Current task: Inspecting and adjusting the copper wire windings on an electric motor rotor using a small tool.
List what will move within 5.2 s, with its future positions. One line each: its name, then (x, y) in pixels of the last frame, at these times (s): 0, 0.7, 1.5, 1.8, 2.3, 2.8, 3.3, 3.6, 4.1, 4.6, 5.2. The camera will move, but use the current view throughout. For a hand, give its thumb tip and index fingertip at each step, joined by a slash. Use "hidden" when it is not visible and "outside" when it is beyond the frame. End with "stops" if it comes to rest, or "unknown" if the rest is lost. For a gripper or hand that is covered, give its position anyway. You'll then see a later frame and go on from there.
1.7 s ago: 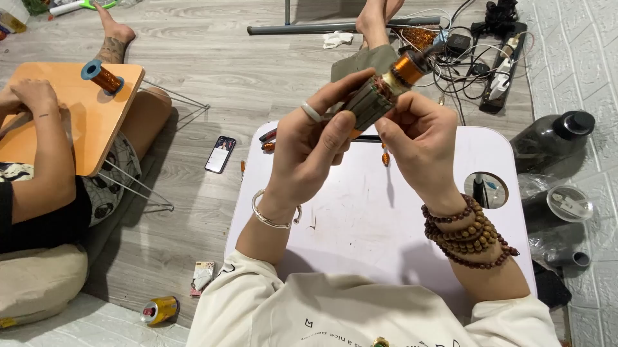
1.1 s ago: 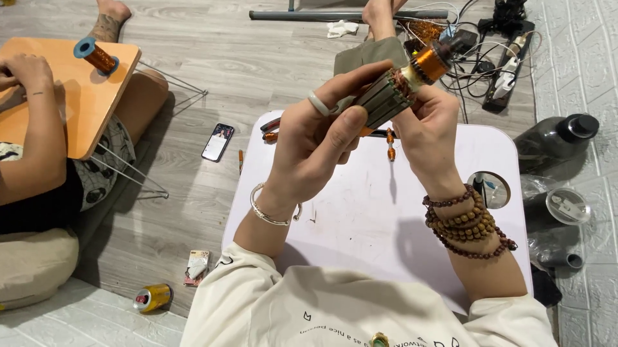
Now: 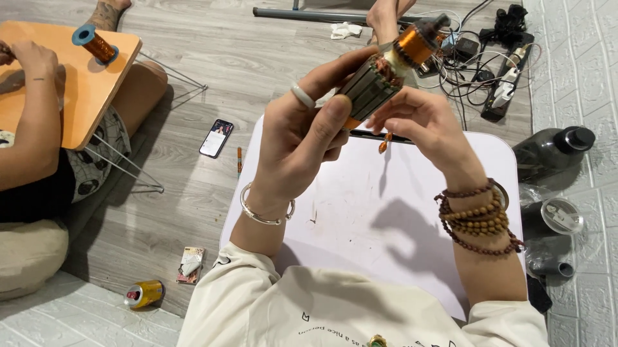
electric motor rotor with copper windings: (377, 84) (374, 72) (366, 71) (367, 76) (357, 71) (371, 75) (372, 77) (368, 80) (366, 86) (364, 104) (333, 140)
small copper-wrapped stick tool: (386, 141) (359, 184) (360, 179) (350, 178) (350, 178) (348, 173) (347, 174) (345, 170) (347, 164) (366, 153) (395, 149)
left hand: (348, 105)/(359, 55) (356, 97)/(363, 47) (349, 97)/(350, 49) (354, 102)/(356, 53) (346, 96)/(344, 44) (362, 104)/(359, 52) (355, 106)/(357, 54) (349, 105)/(351, 51) (343, 111)/(344, 57) (338, 125)/(345, 72) (303, 162)/(310, 104)
right hand: (387, 127)/(378, 114) (361, 157)/(359, 148) (369, 134)/(367, 134) (362, 140)/(362, 137) (349, 144)/(350, 142) (348, 128)/(348, 141) (342, 136)/(344, 146) (345, 140)/(345, 143) (345, 138)/(344, 143) (343, 138)/(343, 143) (342, 143)/(341, 148)

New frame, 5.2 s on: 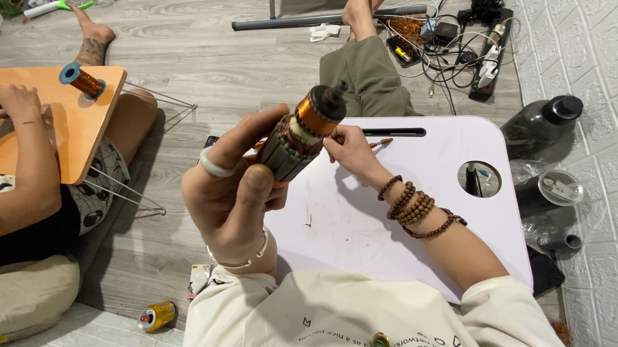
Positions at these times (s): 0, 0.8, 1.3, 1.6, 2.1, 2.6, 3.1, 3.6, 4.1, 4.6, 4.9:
electric motor rotor with copper windings: (293, 145) (244, 167) (190, 182) (125, 195) (90, 206) (80, 189) (40, 223) (128, 120) (337, 97) (365, 107) (367, 115)
small copper-wrapped stick tool: (377, 144) (387, 150) hidden hidden hidden hidden hidden (427, 169) (427, 169) hidden hidden
thin copper wire strand: hidden (299, 165) (290, 173) (280, 175) (281, 182) (289, 178) (282, 180) (275, 200) (313, 203) (359, 206) (391, 209)
left hand: (265, 169)/(267, 114) (211, 198)/(212, 136) (171, 215)/(150, 162) (108, 230)/(82, 175) (81, 233)/(140, 170) (72, 224)/(122, 161) (29, 273)/(25, 245) (114, 166)/(98, 160) (324, 119)/(326, 64) (331, 116)/(360, 75) (334, 133)/(365, 80)
right hand: (325, 144)/(325, 149) (333, 140)/(334, 145) (350, 136)/(349, 141) (359, 136)/(358, 141) (376, 143)/(376, 148) (399, 145)/(399, 151) (406, 146)/(407, 151) (417, 143)/(410, 135) (345, 159)/(339, 125) (382, 146)/(381, 136) (380, 145)/(384, 138)

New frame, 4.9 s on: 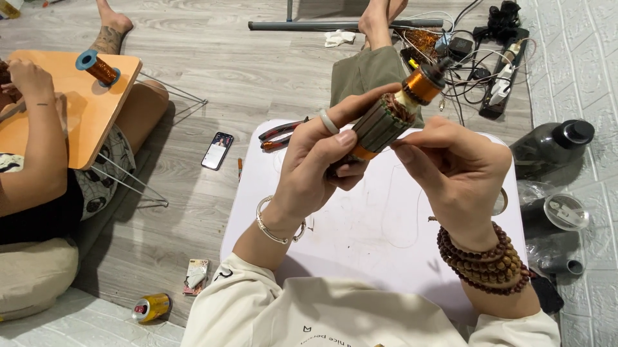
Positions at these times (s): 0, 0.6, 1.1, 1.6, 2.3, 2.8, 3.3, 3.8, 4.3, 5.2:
electric motor rotor with copper windings: (386, 122) (381, 130) (387, 138) (399, 143) (405, 139) (407, 129) (400, 132) (403, 132) (420, 125) (417, 127)
thin copper wire strand: (404, 217) (395, 225) (395, 227) (408, 231) (411, 234) (401, 233) (398, 231) (399, 232) (397, 231) (399, 225)
left hand: (353, 138)/(387, 87) (354, 161)/(382, 97) (354, 172)/(393, 108) (365, 173)/(410, 112) (377, 155)/(410, 117) (380, 158)/(409, 104) (383, 164)/(405, 106) (389, 172)/(407, 107) (389, 141)/(416, 101) (408, 166)/(421, 104)
right hand: (397, 153)/(401, 146) (397, 167)/(404, 152) (402, 165)/(410, 150) (406, 168)/(424, 159) (403, 163)/(414, 149) (398, 164)/(409, 151) (396, 166)/(406, 156) (399, 168)/(408, 153) (403, 160)/(415, 157) (410, 162)/(419, 151)

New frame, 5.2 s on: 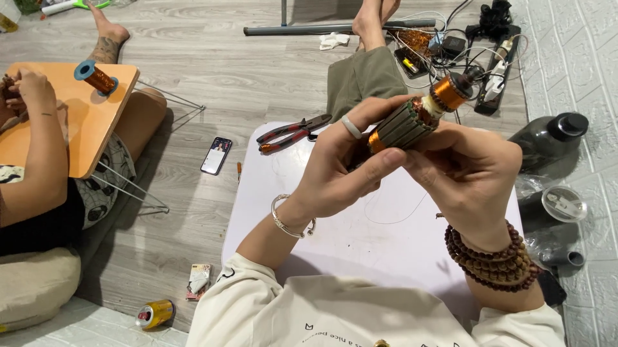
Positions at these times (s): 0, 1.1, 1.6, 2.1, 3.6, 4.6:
electric motor rotor with copper windings: (409, 122) (406, 126) (402, 127) (411, 125) (406, 122) (423, 112)
thin copper wire strand: (396, 220) (392, 204) (396, 205) (399, 200) (419, 157) (421, 151)
left hand: (402, 161)/(412, 100) (385, 157)/(406, 101) (385, 164)/(406, 100) (387, 151)/(413, 100) (383, 146)/(401, 94) (395, 142)/(416, 87)
right hand: (405, 158)/(413, 146) (396, 161)/(408, 158) (395, 161)/(403, 155) (404, 157)/(411, 149) (368, 292)/(367, 300) outside

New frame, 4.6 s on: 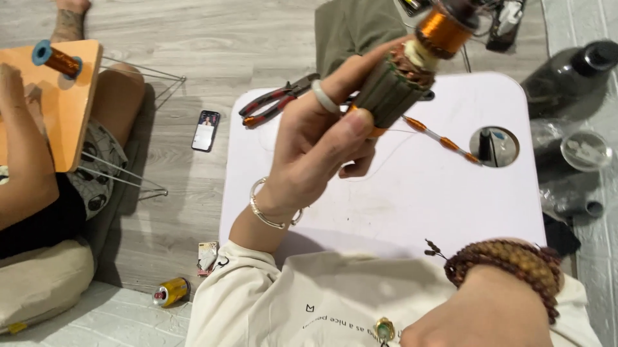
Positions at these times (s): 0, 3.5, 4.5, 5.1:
electric motor rotor with copper windings: (398, 85) (337, 64) (352, 87) (374, 100)
thin copper wire strand: (398, 132) (372, 127) hidden hidden
left hand: (367, 124)/(387, 54) (310, 98)/(319, 29) (321, 118)/(342, 44) (346, 141)/(375, 66)
right hand: (450, 340)/outside outside/(614, 298) (388, 135)/(391, 123) (386, 132)/(397, 121)

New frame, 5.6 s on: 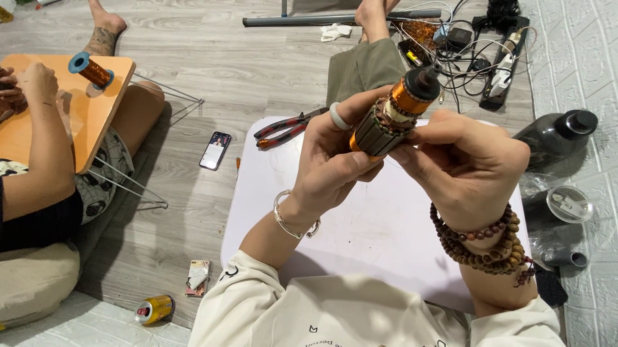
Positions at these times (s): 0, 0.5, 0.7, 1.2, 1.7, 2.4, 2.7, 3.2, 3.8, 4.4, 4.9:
electric motor rotor with copper windings: (386, 126) (393, 125) (404, 117) (401, 121) (402, 126) (400, 130) (411, 130) (413, 114) (409, 116) (410, 112) (416, 109)
left hand: (364, 164)/(390, 93) (371, 156)/(401, 100) (373, 135)/(405, 82) (374, 155)/(404, 94) (377, 157)/(407, 98) (380, 167)/(403, 102) (383, 157)/(415, 98) (386, 143)/(412, 89) (372, 129)/(410, 93) (377, 126)/(404, 74) (402, 145)/(409, 80)
right hand: (396, 149)/(407, 141) (396, 154)/(412, 142) (402, 157)/(419, 141) (397, 156)/(414, 155) (400, 160)/(413, 151) (403, 160)/(411, 150) (408, 163)/(420, 154) (408, 150)/(419, 150) (408, 152)/(414, 140) (410, 149)/(418, 136) (417, 146)/(425, 150)

